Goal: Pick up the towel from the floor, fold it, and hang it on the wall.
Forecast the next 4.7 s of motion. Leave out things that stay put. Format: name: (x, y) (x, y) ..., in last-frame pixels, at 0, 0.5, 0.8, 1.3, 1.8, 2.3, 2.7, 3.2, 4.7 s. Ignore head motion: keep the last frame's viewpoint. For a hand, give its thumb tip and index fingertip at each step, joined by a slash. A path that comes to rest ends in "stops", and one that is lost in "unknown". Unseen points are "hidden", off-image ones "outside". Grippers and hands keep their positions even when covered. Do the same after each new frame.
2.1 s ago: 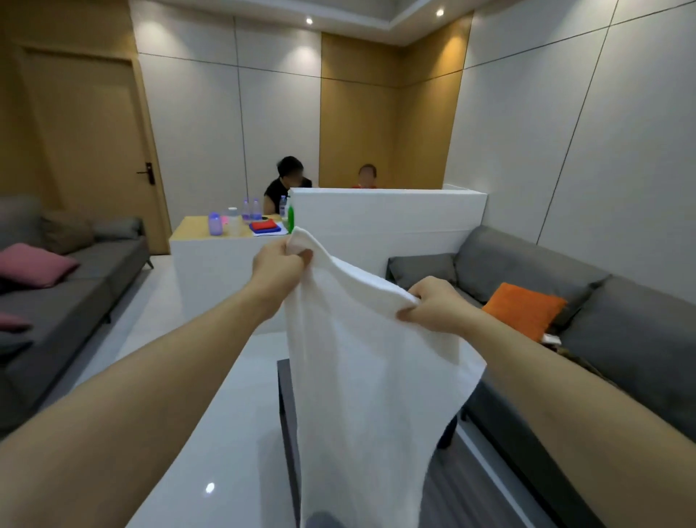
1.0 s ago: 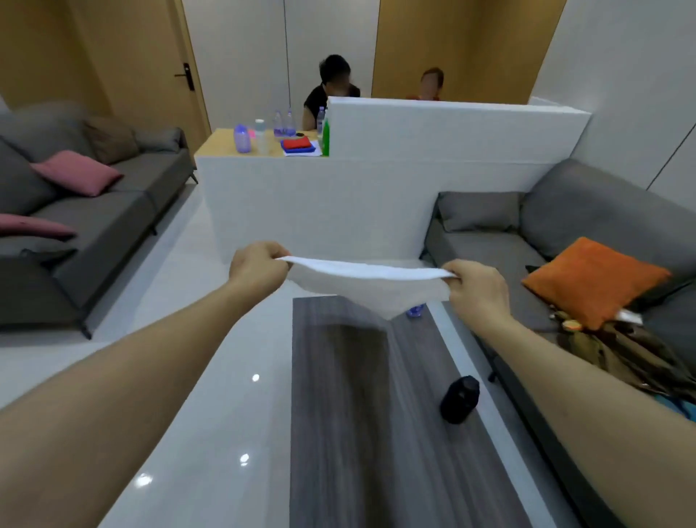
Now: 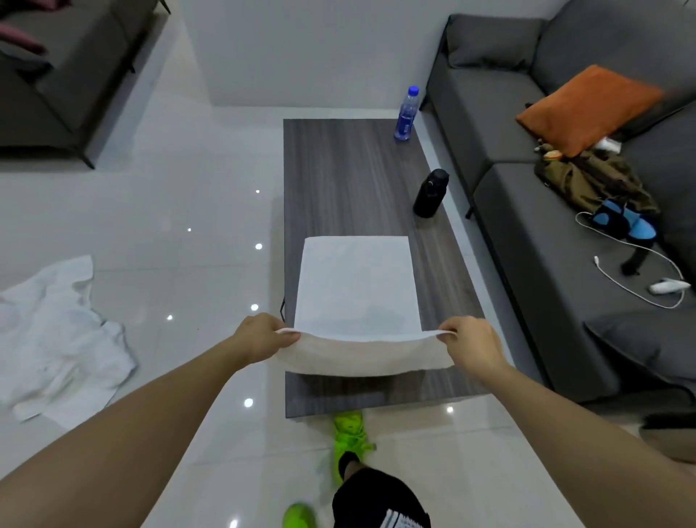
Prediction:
white towel: (357, 310) (363, 287) (359, 283) (358, 286) (357, 275) (286, 248) outside hidden hidden
left hand: (297, 331)/(287, 341) (307, 229)/(304, 243) (313, 240)/(305, 242) (345, 345)/(344, 351) (344, 301)/(341, 301) (225, 189)/(219, 170) unknown
right hand: (451, 336)/(439, 336) (424, 236)/(422, 241) (413, 233)/(415, 234) (371, 347)/(371, 349) (371, 304)/(371, 306) (283, 193)/(288, 178) unknown

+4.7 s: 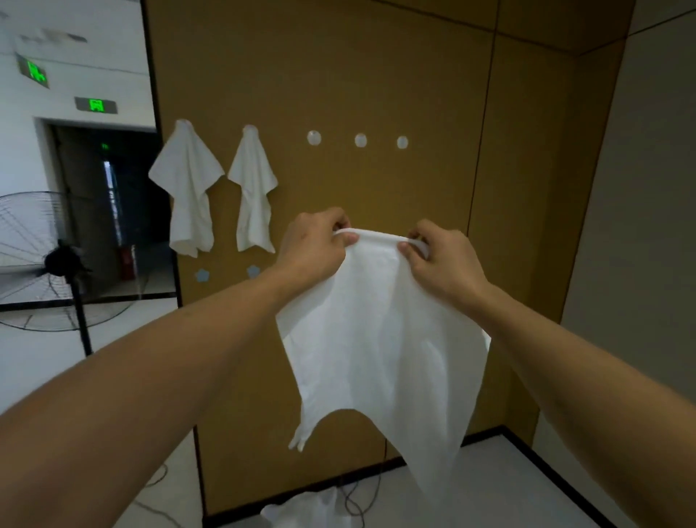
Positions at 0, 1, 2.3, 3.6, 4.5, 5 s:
white towel: (381, 337) (343, 216) (326, 197) hidden hidden hidden
left hand: (354, 229)/(349, 231) (313, 165)/(321, 161) (315, 153)/(318, 160) (283, 385)/(281, 394) outside outside
right hand: (402, 240)/(408, 238) (347, 172)/(344, 166) (321, 167)/(319, 174) (324, 386)/(321, 388) outside outside

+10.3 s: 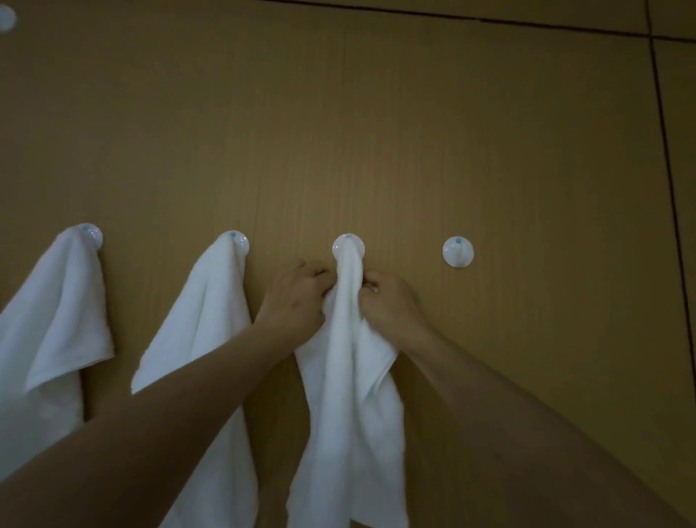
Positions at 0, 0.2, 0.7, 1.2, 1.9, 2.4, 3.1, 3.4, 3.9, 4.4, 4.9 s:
white towel: (348, 392) (338, 389) (345, 387) (342, 422) (337, 419) hidden hidden hidden hidden hidden hidden
left hand: (315, 296)/(326, 291) (323, 291)/(328, 296) (344, 269)/(354, 275) (331, 311)/(324, 297) outside/(542, 498) unknown
right hand: (362, 291)/(357, 302) (352, 287)/(353, 299) (349, 276)/(346, 277) (367, 337)/(358, 329) outside/(631, 525) unknown

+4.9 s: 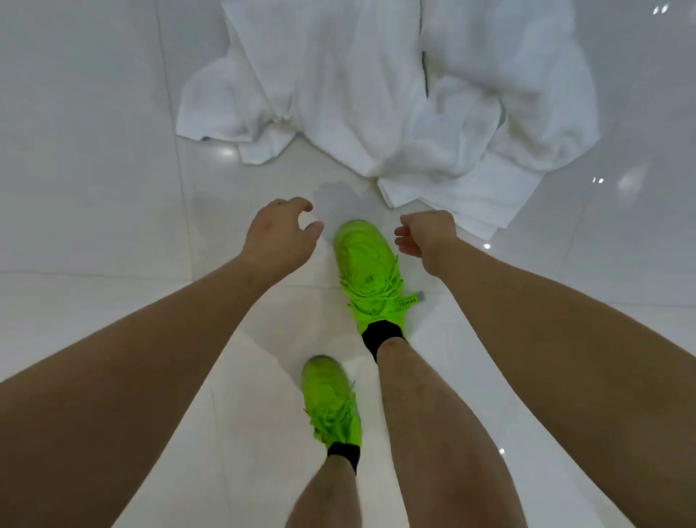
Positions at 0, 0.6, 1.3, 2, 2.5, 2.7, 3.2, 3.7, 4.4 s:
left hand: (321, 221)/(308, 207) (342, 209)/(332, 204) unknown
right hand: (401, 224)/(400, 225) (394, 209)/(395, 207) unknown

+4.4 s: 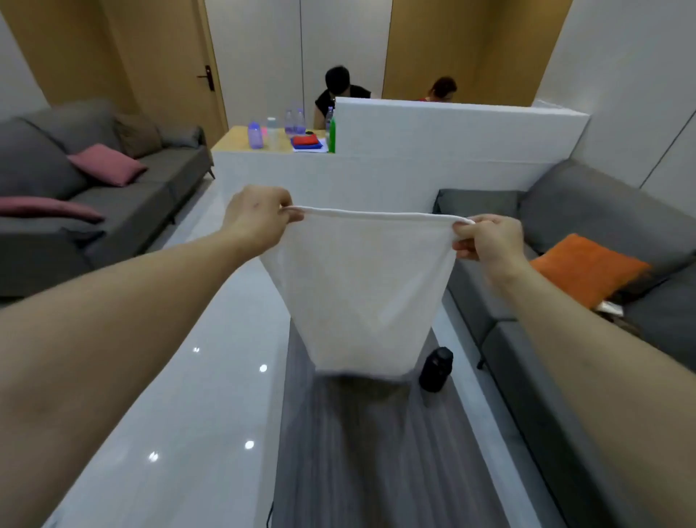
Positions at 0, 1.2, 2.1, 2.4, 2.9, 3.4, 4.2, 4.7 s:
white towel: (361, 288) outside (384, 518) (382, 515) outside outside hidden hidden
left hand: (301, 209)/(289, 216) outside outside outside outside outside unknown
right hand: (455, 229)/(456, 228) outside outside outside outside outside unknown

